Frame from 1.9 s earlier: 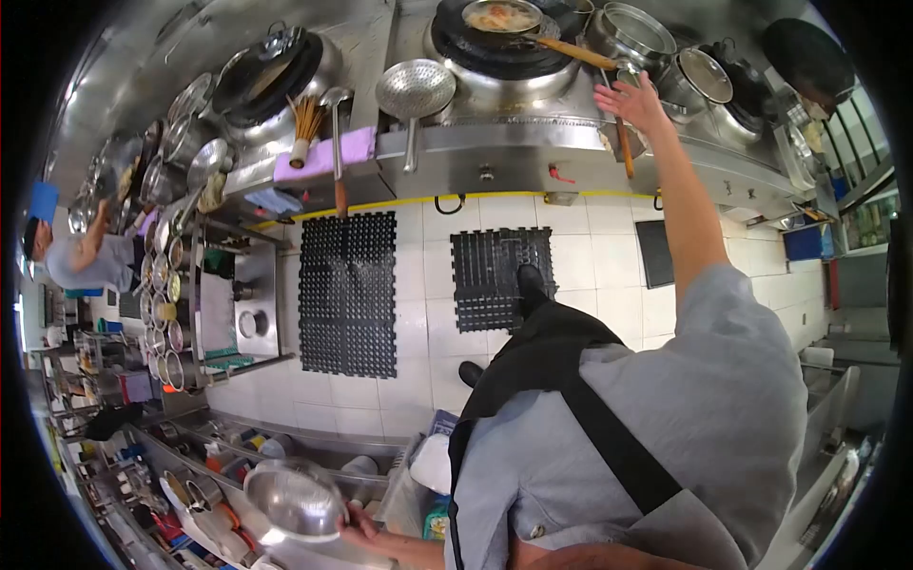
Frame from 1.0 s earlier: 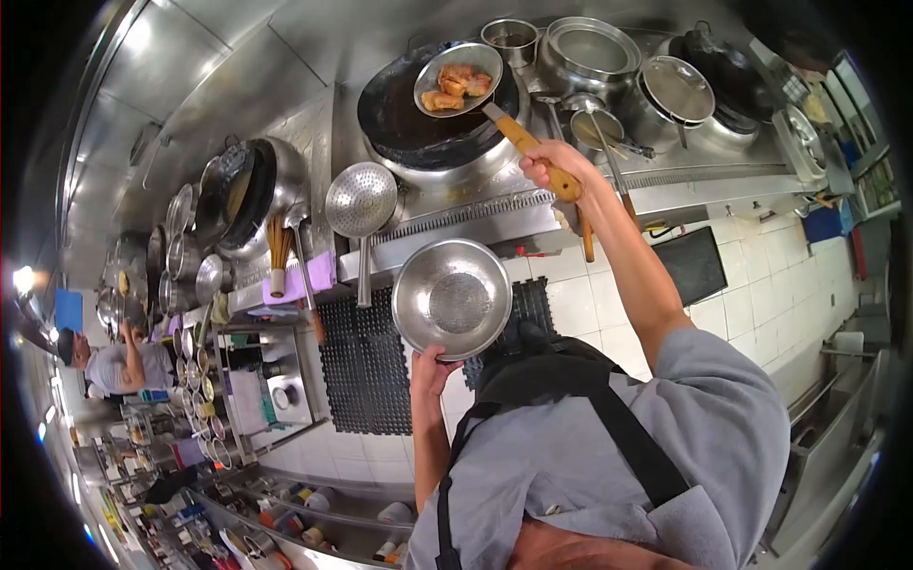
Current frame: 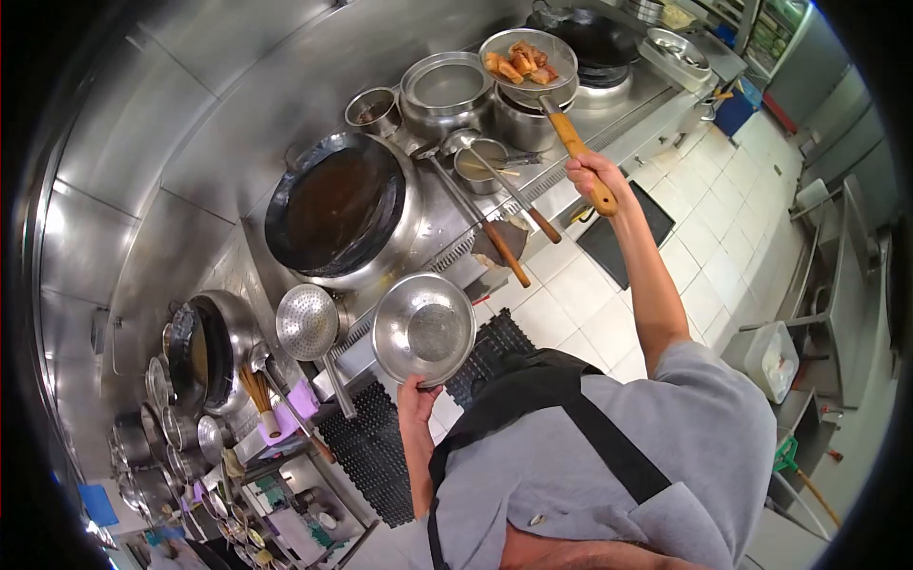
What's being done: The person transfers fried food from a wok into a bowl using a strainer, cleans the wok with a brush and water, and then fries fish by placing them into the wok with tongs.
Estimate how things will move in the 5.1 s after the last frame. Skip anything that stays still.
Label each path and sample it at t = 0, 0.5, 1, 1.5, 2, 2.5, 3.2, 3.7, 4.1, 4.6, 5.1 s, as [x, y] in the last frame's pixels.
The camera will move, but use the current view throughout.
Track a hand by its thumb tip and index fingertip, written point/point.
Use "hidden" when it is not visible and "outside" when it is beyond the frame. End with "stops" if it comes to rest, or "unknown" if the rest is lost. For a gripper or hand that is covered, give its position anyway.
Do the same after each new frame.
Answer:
small steel bowl: [424, 329] [430, 305] [447, 233] [451, 210] [441, 248] [449, 249] [376, 412] outside outside hidden hidden
mesh strainer with wooden handle: [539, 83] [552, 92] [541, 97] [487, 189] [481, 191] [480, 163] [538, 88] stops
fried food pieces: [521, 64] [542, 74] [521, 81] [459, 181] [436, 238] [446, 240] [372, 412] outside outside hidden hidden
long steel ladle: [288, 403] [288, 403] [288, 403] [288, 403] [288, 403] [288, 403] [288, 403] [288, 403] [288, 403] [285, 404] [180, 401]
left hand: [420, 376]/[422, 366] [426, 347]/[427, 338] [440, 270]/[436, 261] [448, 233]/[451, 235] [438, 286]/[432, 274] [447, 292]/[444, 279] [409, 455]/[402, 439] outside outside outside [339, 535]/[344, 536]
right hand: [577, 155]/[574, 158] [570, 147]/[564, 154] [588, 192]/[586, 187] [579, 307]/[575, 265] [593, 310]/[585, 271] [616, 284]/[602, 239] [556, 152]/[547, 158] [485, 360]/[492, 362] [424, 444]/[431, 440] [308, 448]/[315, 438] [207, 446]/[207, 441]

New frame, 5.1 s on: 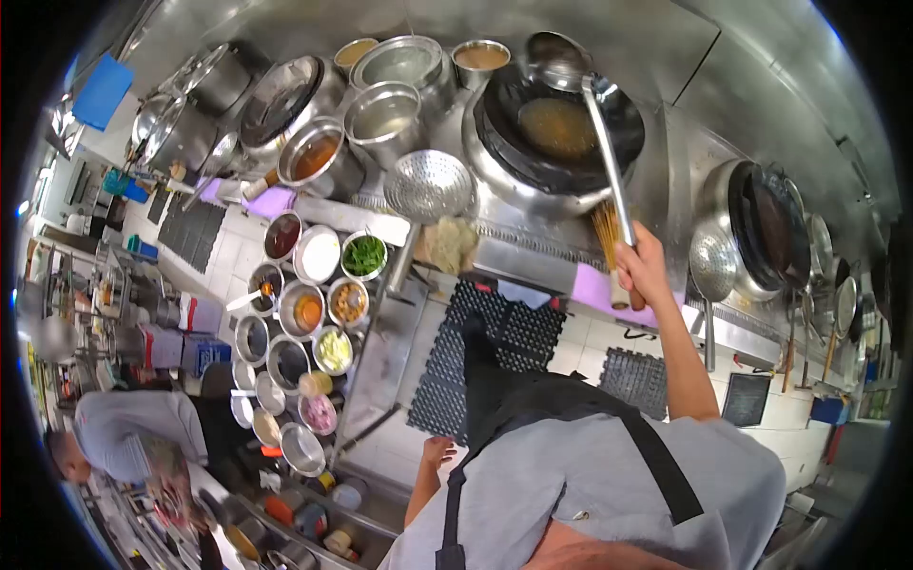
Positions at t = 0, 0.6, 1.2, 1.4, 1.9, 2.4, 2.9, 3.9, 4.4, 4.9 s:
long steel ladle: [601, 142] [413, 73] [536, 99] [561, 142] [553, 159] [499, 111] [514, 111] [635, 256] [642, 250] [642, 250]
bamboo wok brush: [611, 245] [611, 245] [611, 245] [611, 245] [619, 238] [563, 103] [645, 132] [575, 119] [587, 95] [560, 91]
left hand: [455, 435]/[453, 438] [457, 305]/[459, 293] [564, 165]/[566, 154] [583, 169]/[585, 153] [541, 177]/[552, 178] [469, 90]/[470, 89] [448, 128]/[453, 114] [617, 304]/[624, 278] [512, 250]/[517, 230] [481, 261]/[484, 247]
right hand: [617, 245]/[616, 239] [415, 68]/[410, 74] [549, 99]/[538, 99] [580, 142]/[584, 151] [612, 266]/[629, 255] [597, 154]/[598, 119] [661, 160]/[659, 142] [595, 132]/[587, 122] [607, 125]/[604, 115] [581, 118]/[577, 97]

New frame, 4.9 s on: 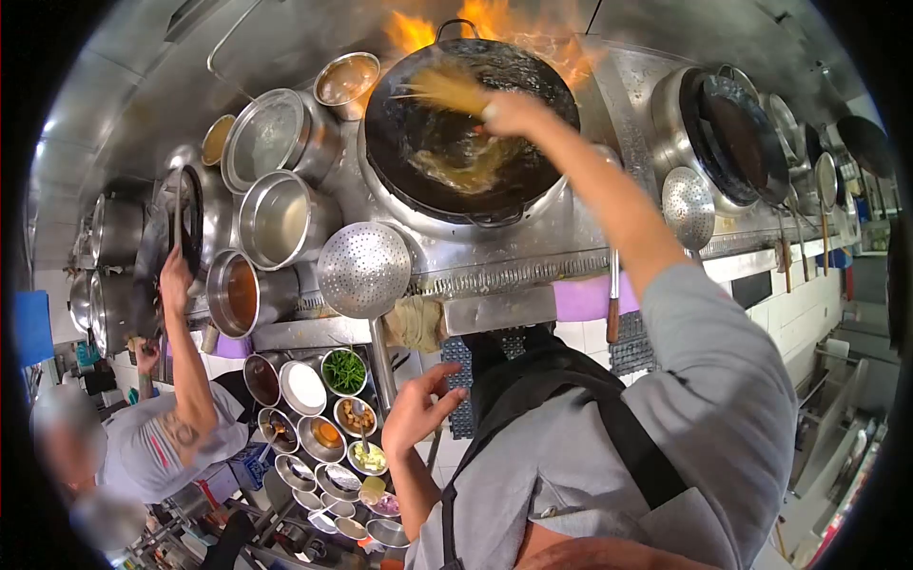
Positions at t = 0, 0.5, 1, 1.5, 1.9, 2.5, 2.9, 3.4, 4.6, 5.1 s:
long steel ladle: [613, 259] [613, 259] [613, 259] [613, 259] [613, 259] [613, 259] [613, 259] [613, 259] [621, 239] [647, 206]
bamboo wok brush: [456, 94] [476, 81] [499, 73] [415, 106] [567, 93] [634, 271] [633, 247] [486, 211] [589, 234] [589, 234]
black two-handled wok: [471, 128] [471, 128] [471, 128] [471, 128] [471, 128] [456, 140] [457, 143] [498, 140] [476, 123] [474, 123]
left hand: [462, 395]/[457, 371] [461, 386]/[456, 362] [457, 391]/[453, 367] [461, 387]/[458, 365] [481, 240]/[500, 241] [368, 193]/[361, 217] [401, 215]/[396, 254] [506, 280]/[493, 306] [481, 218]/[498, 221] [561, 339]/[562, 321]
right hand: [498, 127]/[481, 98] [520, 113]/[500, 83] [544, 109]/[522, 80] [439, 151]/[439, 114] [616, 123]/[594, 96] [644, 317]/[649, 288] [643, 321]/[656, 272] [516, 263]/[525, 209] [611, 306]/[625, 271] [646, 293]/[649, 279]

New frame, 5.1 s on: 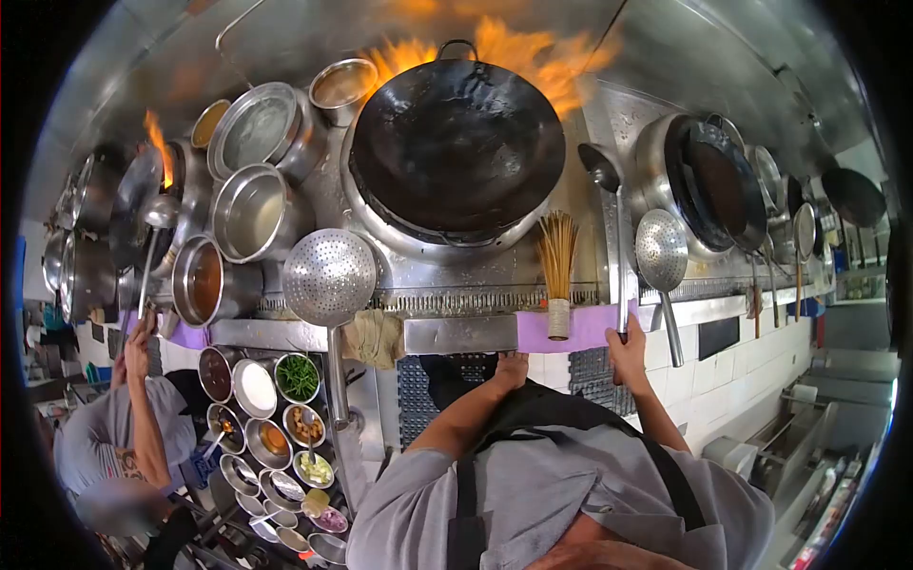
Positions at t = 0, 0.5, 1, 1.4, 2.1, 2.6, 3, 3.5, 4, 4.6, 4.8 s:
long steel ladle: [619, 242] [390, 138] [265, 132] [254, 87] [319, 63] [597, 81] [632, 104] [284, 134] [300, 119] [513, 199] [573, 237]
left hand: [520, 370]/[522, 352] [459, 388]/[454, 375] [412, 459]/[408, 453] [403, 455]/[401, 450] [410, 436]/[409, 434] [476, 301]/[480, 287] [489, 275]/[491, 257] [378, 417]/[381, 401] [377, 393]/[377, 380] [490, 245]/[483, 243] [487, 244]/[482, 242]
right hand: [610, 329]/[615, 316] [432, 226]/[425, 214] [258, 115]/[252, 126] [244, 122]/[244, 128] [355, 47]/[335, 66] [614, 97]/[626, 105] [652, 159]/[649, 130] [305, 163]/[311, 166] [313, 133]/[303, 148] [584, 277]/[566, 265] [629, 327]/[619, 312]

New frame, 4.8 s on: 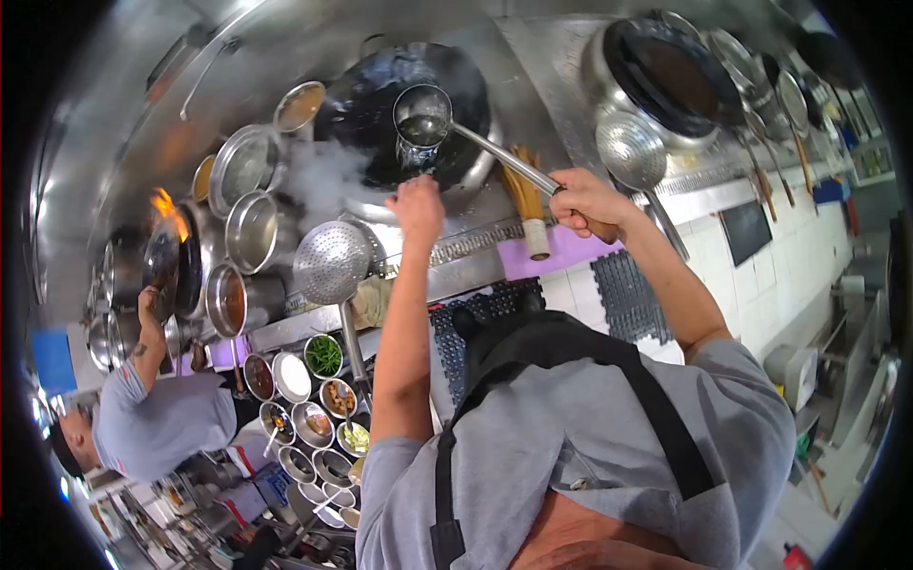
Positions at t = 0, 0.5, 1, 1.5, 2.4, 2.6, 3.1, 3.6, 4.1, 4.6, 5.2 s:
long steel ladle: [496, 152] [591, 167] [566, 214] hidden hidden hidden hidden hidden hidden hidden hidden
left hand: [432, 186]/[429, 187] [434, 190]/[430, 181] [541, 243]/[546, 234] [633, 295]/[630, 282] [714, 297]/[709, 293] [739, 296]/[735, 293] [774, 335]/[770, 334] [776, 315]/[772, 314] [800, 280]/[797, 277] [765, 274]/[764, 277] [788, 249]/[780, 250]
right hand: [557, 208]/[545, 199] [620, 247]/[614, 234] [587, 288]/[592, 268] [647, 454]/[647, 450] [689, 422]/[687, 417] [700, 424]/[697, 420] [703, 420]/[699, 423] [780, 407]/[779, 406] [776, 379]/[772, 382] [815, 313]/[813, 315] [832, 195]/[827, 193]

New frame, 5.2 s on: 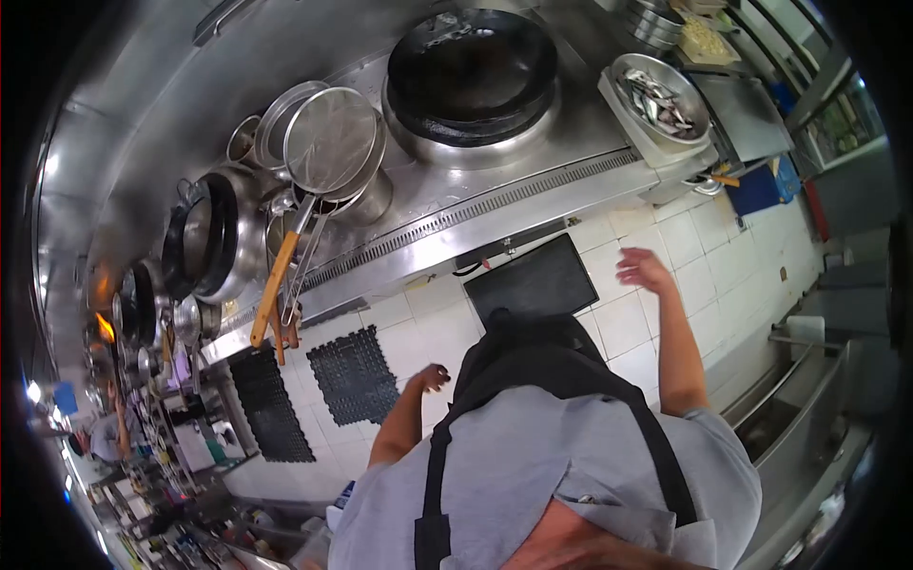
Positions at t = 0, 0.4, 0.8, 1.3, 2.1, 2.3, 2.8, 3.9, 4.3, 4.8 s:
steel colander of raw fish: [659, 100] [659, 100] [655, 106] [640, 165] [357, 426] [301, 443] [226, 393] [204, 346] stops
white plastic tub: [656, 140] [656, 140] [657, 147] [642, 215] [439, 445] [371, 447] [268, 396] [232, 372] [242, 373] [231, 381]
metal tongs: hidden hidden hidden hidden hidden hidden hidden [259, 272] [259, 272] [288, 251]
left hand: [452, 380]/[449, 377] [392, 289]/[385, 282] [470, 220]/[463, 215] [635, 224]/[615, 207] [381, 475]/[386, 447] [344, 474]/[337, 458] [259, 420]/[253, 412] [234, 377]/[235, 365] stops
right hand: [627, 259]/[621, 251] [691, 163]/[689, 168] [675, 158]/[673, 156] [683, 209]/[676, 208] [435, 389]/[427, 383] [357, 408]/[352, 393] [265, 373]/[266, 358] [184, 304]/[187, 303] [221, 295]/[220, 286] [299, 252]/[305, 238]

